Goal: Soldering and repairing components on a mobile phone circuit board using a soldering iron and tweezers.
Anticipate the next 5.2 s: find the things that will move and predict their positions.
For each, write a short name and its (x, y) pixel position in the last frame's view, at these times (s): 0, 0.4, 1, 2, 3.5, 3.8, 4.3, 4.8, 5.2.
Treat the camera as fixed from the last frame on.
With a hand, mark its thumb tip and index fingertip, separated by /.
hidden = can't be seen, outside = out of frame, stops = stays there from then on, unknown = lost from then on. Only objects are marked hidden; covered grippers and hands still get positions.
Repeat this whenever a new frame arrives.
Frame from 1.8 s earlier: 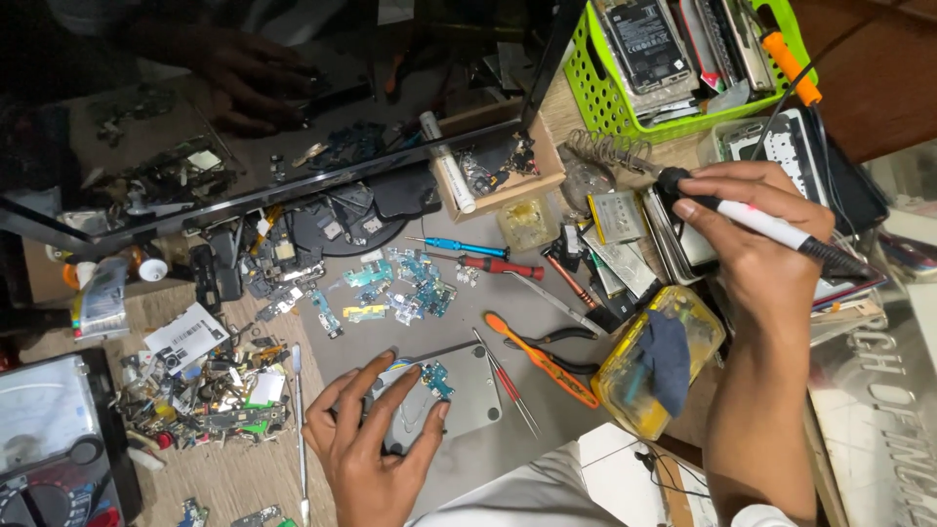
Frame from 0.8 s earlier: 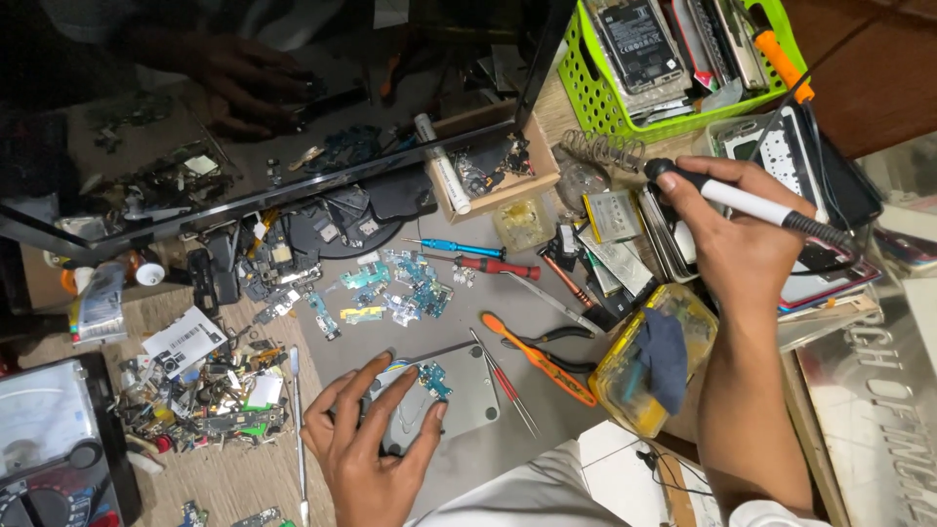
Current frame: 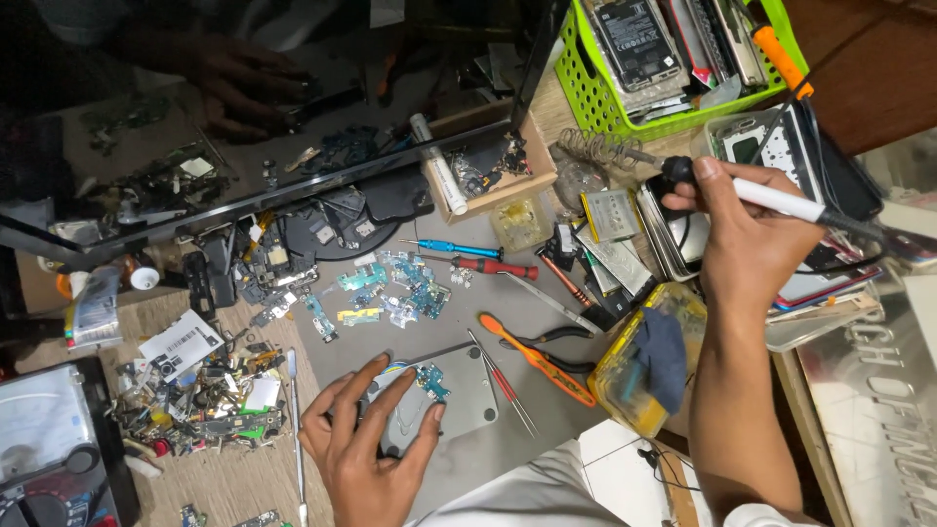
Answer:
soldering iron with white and black handle: (728, 186) (723, 189) (704, 193) (695, 209) (702, 197) (706, 195) (709, 187) (721, 183) (719, 182)
right hand: (701, 158)/(707, 166) (702, 160)/(707, 170) (670, 176)/(683, 164) (658, 201)/(667, 179) (661, 194)/(680, 170) (669, 183)/(694, 163) (677, 168)/(696, 162) (687, 165)/(705, 159) (685, 163)/(703, 161)

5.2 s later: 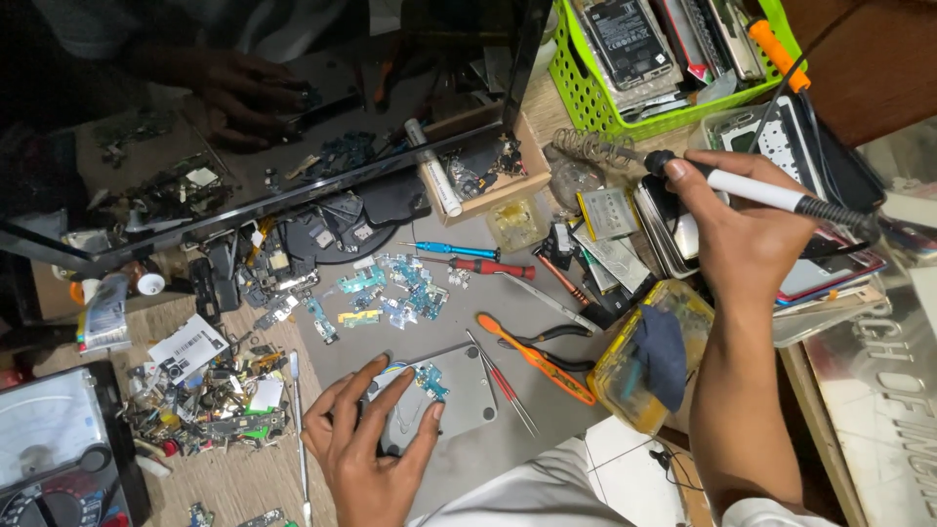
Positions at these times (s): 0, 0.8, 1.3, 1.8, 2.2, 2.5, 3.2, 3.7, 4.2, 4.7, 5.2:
soldering iron with white and black handle: (710, 177) (622, 325) (571, 412) (569, 411) (566, 412) (564, 414) stops
right hand: (677, 159)/(694, 157) (690, 370)/(681, 384) (538, 403)/(533, 404) (538, 414)/(533, 392) (535, 416)/(531, 394) (534, 415)/(529, 394) (528, 423)/(526, 401) (527, 422)/(523, 395) (529, 426)/(522, 402) (527, 424)/(524, 407) (530, 416)/(523, 396)

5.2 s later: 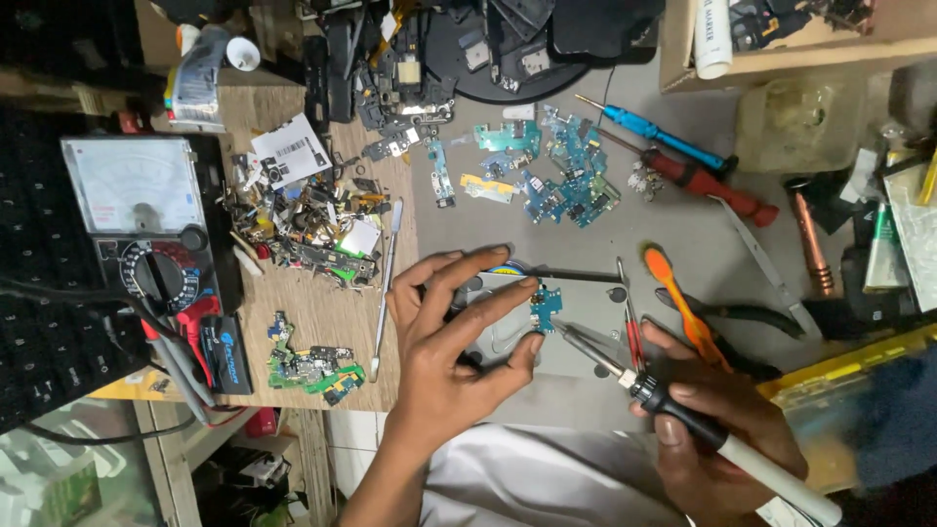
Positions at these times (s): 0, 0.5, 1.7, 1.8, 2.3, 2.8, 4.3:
soldering iron with white and black handle: (714, 436) (728, 421) (696, 464) (698, 463) (690, 466) (676, 461) (675, 465)
small blue phone circuit board: (545, 307) (545, 309) (527, 329) (528, 330) (529, 330) stops
left hand: (534, 326)/(532, 285) (532, 329)/(531, 288) (511, 349)/(522, 316) (512, 346)/(521, 316) (511, 348)/(524, 317) (510, 344)/(525, 314) (513, 341)/(528, 311)
right hand: (670, 413)/(673, 386) (665, 392)/(683, 375) (639, 428)/(650, 411) (639, 426)/(651, 408) (631, 428)/(640, 408) (623, 425)/(639, 406) (622, 429)/(629, 410)

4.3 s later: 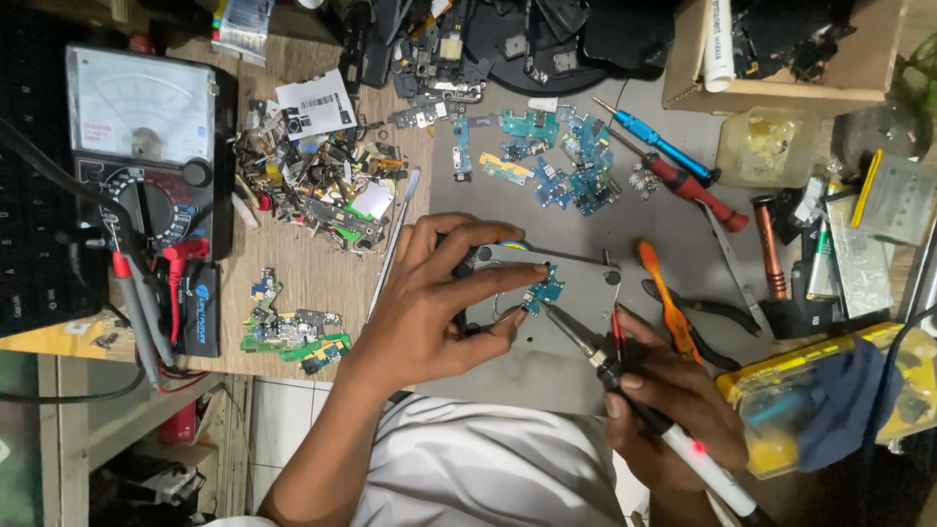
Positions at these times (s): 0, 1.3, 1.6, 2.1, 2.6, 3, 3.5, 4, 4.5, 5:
soldering iron with white and black handle: (663, 427) (669, 425) (683, 424) (706, 409) (734, 410) (745, 415) (738, 381) (743, 382) (733, 376) (753, 394)
small blue phone circuit board: (543, 291) (543, 290) (545, 293) (544, 288) (553, 284) (558, 281) (551, 323) (544, 329) (542, 325) (537, 342)
left hand: (522, 307)/(541, 277) (522, 306)/(540, 276) (530, 310)/(537, 277) (536, 309)/(543, 260) (544, 315)/(553, 248) (555, 305)/(559, 255) (530, 352)/(563, 283) (521, 359)/(556, 290) (520, 356)/(553, 288) (511, 367)/(555, 305)
right hand: (615, 397)/(623, 378) (622, 393)/(632, 380) (637, 390)/(651, 375) (659, 374)/(662, 372) (705, 386)/(720, 377) (711, 384)/(728, 372) (739, 341)/(674, 324) (742, 343)/(693, 336) (731, 337)/(679, 326) (744, 378)/(752, 345)

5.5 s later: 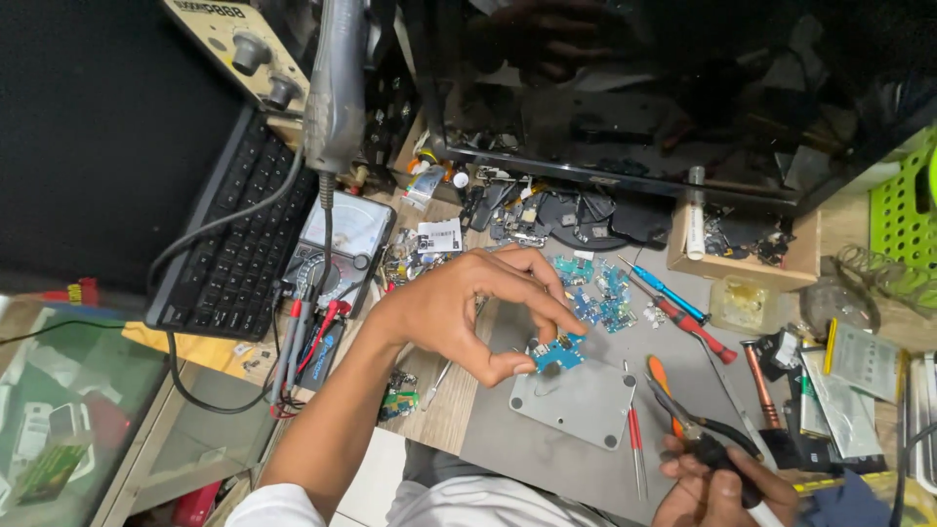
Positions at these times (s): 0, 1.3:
soldering iron with white and black handle: (744, 490) (704, 442)
small blue phone circuit board: (556, 353) (608, 372)
left hand: (532, 365)/(578, 331) (567, 379)/(580, 363)
right hand: (735, 463)/(737, 453) (629, 418)/(685, 399)

